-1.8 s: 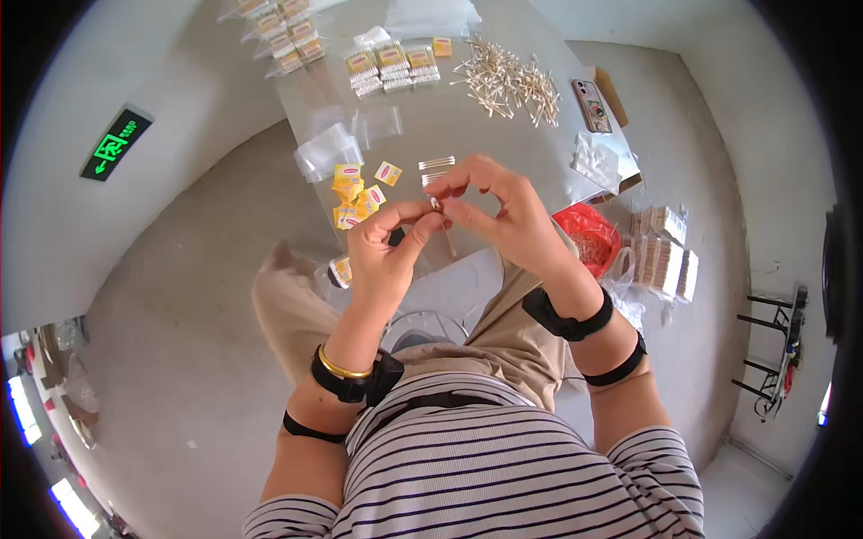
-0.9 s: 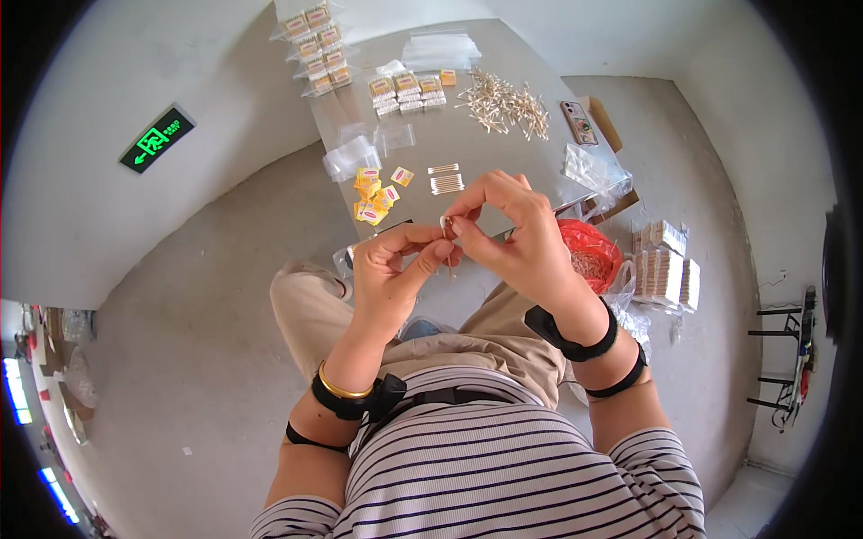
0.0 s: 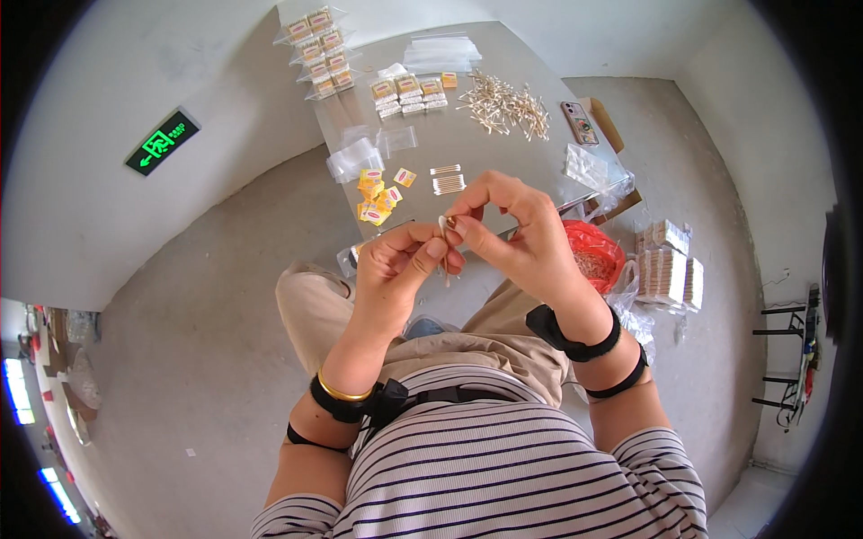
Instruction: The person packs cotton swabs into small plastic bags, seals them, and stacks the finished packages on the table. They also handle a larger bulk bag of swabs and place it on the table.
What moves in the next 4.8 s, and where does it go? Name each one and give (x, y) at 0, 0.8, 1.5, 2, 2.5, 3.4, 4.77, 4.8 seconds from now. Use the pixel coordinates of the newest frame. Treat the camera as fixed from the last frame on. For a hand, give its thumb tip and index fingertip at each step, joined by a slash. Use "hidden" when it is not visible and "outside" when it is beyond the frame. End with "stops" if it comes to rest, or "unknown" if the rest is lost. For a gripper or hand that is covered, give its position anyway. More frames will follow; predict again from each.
single wooden cotton swab: (445, 247) (429, 225) (429, 224) (468, 204) (443, 207) (443, 183) hidden hidden
left hand: (438, 243)/(454, 239) (415, 220)/(417, 206) (416, 228)/(408, 220) (403, 310)/(403, 296) (434, 199)/(433, 193) (432, 178)/(430, 174) (441, 230)/(439, 214) (440, 230)/(438, 214)
right hand: (464, 223)/(460, 216) (425, 240)/(432, 233) (430, 229)/(426, 238) (471, 203)/(457, 216) (449, 205)/(441, 215) (457, 185)/(451, 198) (503, 138)/(501, 138) (503, 138)/(501, 138)

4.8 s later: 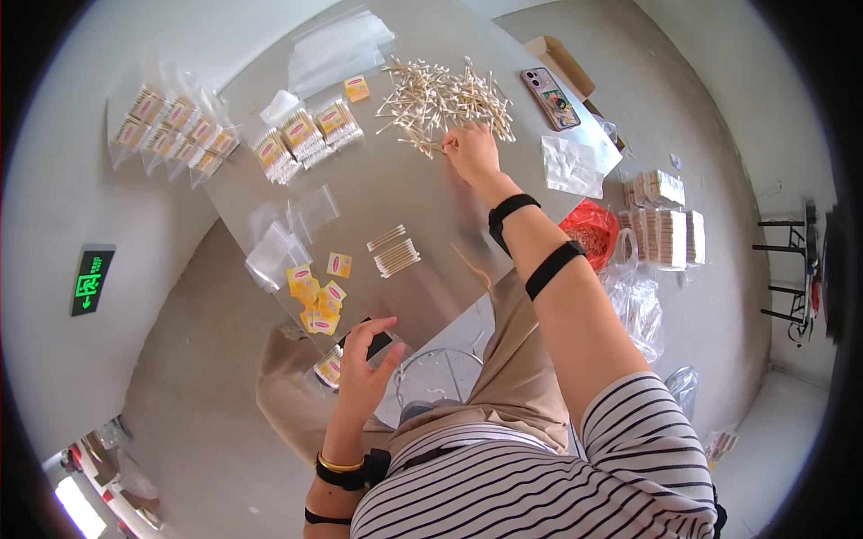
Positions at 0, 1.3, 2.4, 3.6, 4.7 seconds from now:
single wooden cotton swab: (438, 146) (410, 278) hidden hidden hidden
row of cotton swabs: (394, 252) (398, 248) (394, 254) (393, 257) (363, 330)
small clear swab bag with yellow label: (332, 368) (332, 368) (332, 368) (332, 368) (344, 354)
left hand: (401, 348)/(392, 322) (381, 248)/(382, 231) (411, 277)/(369, 244) unknown
right hand: (450, 145)/(446, 145) (425, 276)/(429, 264) (401, 283)/(399, 227) (396, 281)/(393, 232) (371, 355)/(356, 307)

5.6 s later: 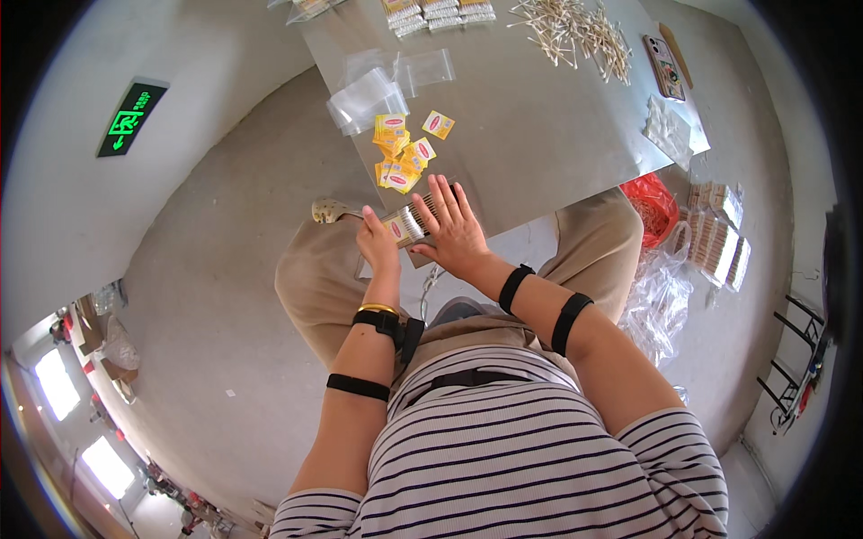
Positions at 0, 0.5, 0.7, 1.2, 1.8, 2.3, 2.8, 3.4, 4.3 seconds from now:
row of cotton swabs: (422, 217) (429, 213) (432, 214) (441, 213) (428, 222) hidden hidden hidden hidden
left hand: (363, 206)/(384, 220) (355, 227)/(376, 235) (369, 226)/(384, 239) (378, 223)/(390, 235) (376, 222)/(391, 232) (381, 219)/(396, 231) (377, 223)/(395, 236) (371, 217)/(375, 219) (395, 218)/(400, 216)
right hand: (412, 249)/(416, 195) (435, 239)/(439, 186) (435, 241)/(442, 185) (443, 240)/(446, 185) (426, 252)/(427, 199) (432, 249)/(426, 196) (425, 253)/(424, 199) (439, 239)/(431, 203) (427, 247)/(427, 196)

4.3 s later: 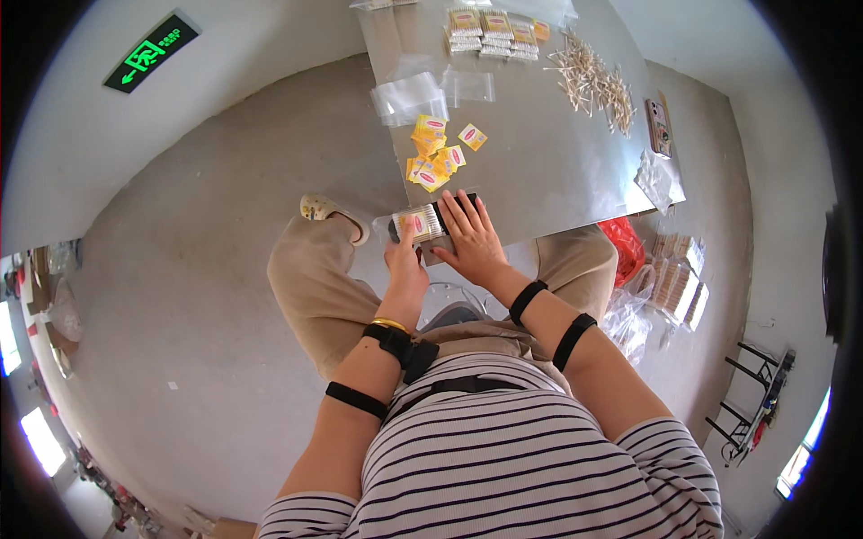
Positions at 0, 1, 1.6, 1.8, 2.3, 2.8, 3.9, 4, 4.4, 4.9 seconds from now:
small clear swab bag with yellow label: (417, 224) (403, 229) (399, 227) (375, 236) (330, 237) (346, 299) (438, 397) (438, 407) (430, 441) (483, 531)
left hand: (407, 217)/(407, 218) (409, 221)/(407, 220) (404, 219)/(410, 219) (383, 227)/(387, 224) (344, 227)/(332, 211) (352, 281)/(344, 240) (425, 387)/(399, 347) (429, 392)/(403, 356) (432, 412)/(408, 387) (476, 486)/(467, 504)
right hand: (434, 250)/(444, 201) (420, 253)/(425, 206) (424, 248)/(417, 212) (399, 256)/(390, 220) (380, 249)/(385, 233) (414, 306)/(414, 295) (479, 365)/(480, 346) (479, 376)/(478, 361) (487, 413)/(494, 405) (509, 501)/(520, 517)

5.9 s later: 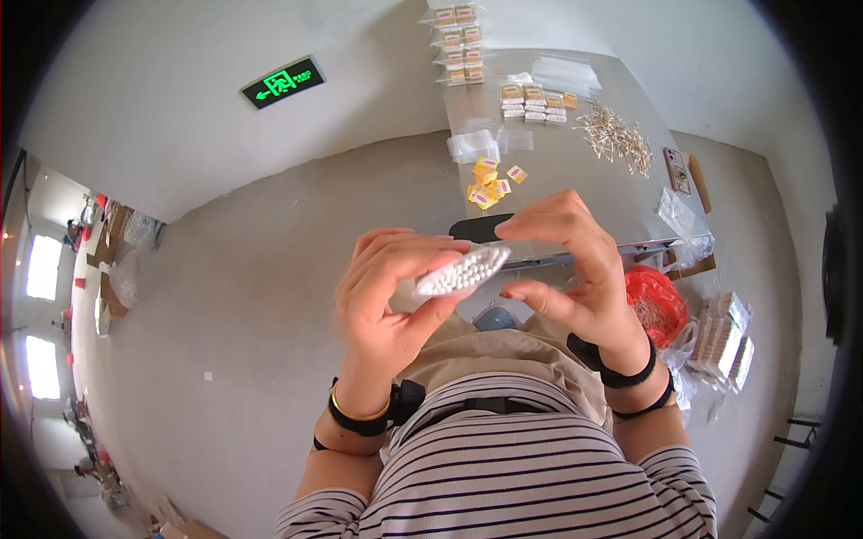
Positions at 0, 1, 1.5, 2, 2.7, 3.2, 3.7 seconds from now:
small clear swab bag with yellow label: (460, 272) (398, 267) (384, 269) (400, 276) (436, 274) (446, 269) (462, 254)
left hand: (467, 280)/(450, 258) (423, 277)/(400, 253) (413, 272)/(386, 256) (413, 264)/(414, 240) (450, 261)/(446, 233) (472, 260)/(455, 231) (474, 266)/(455, 243)
right hand: (504, 289)/(504, 236) (425, 260)/(437, 231) (413, 256)/(424, 242) (429, 242)/(418, 236) (471, 246)/(456, 237) (484, 258)/(468, 241) (497, 253)/(472, 235)

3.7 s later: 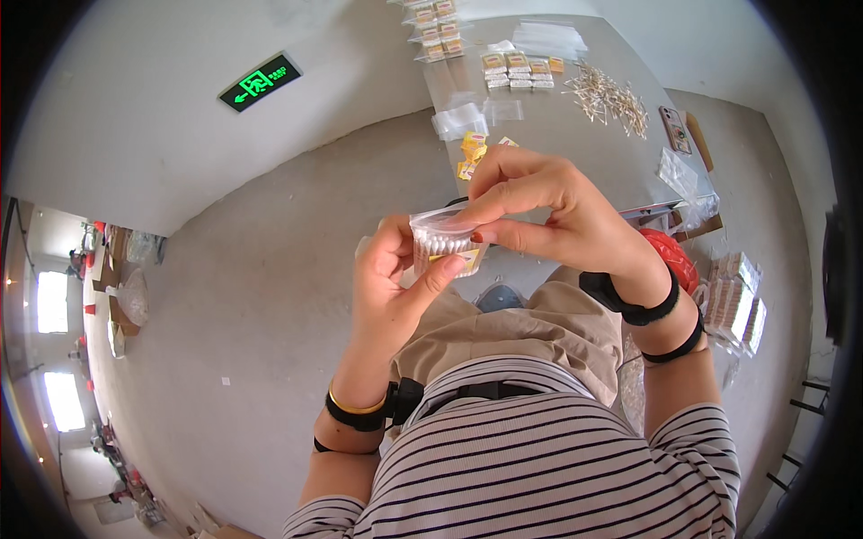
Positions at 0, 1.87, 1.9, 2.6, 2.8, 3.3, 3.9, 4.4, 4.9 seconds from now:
small clear swab bag with yellow label: (446, 244) (511, 217) (513, 217) (525, 214) (532, 214) (551, 259) (531, 217) (521, 208) (517, 203)
left hand: (462, 256)/(440, 231) (489, 205)/(489, 206) (491, 205)/(490, 206) (526, 206)/(485, 154) (543, 221)/(494, 146) (568, 269)/(572, 221) (519, 207)/(506, 170) (500, 195)/(488, 165) (498, 173)/(504, 174)
right hand: (484, 240)/(454, 224) (526, 200)/(523, 195) (528, 199)/(525, 195) (559, 256)/(561, 245) (563, 259)/(568, 231) (545, 262)/(537, 250) (551, 252)/(546, 251) (546, 235)/(540, 239) (561, 199)/(544, 223)

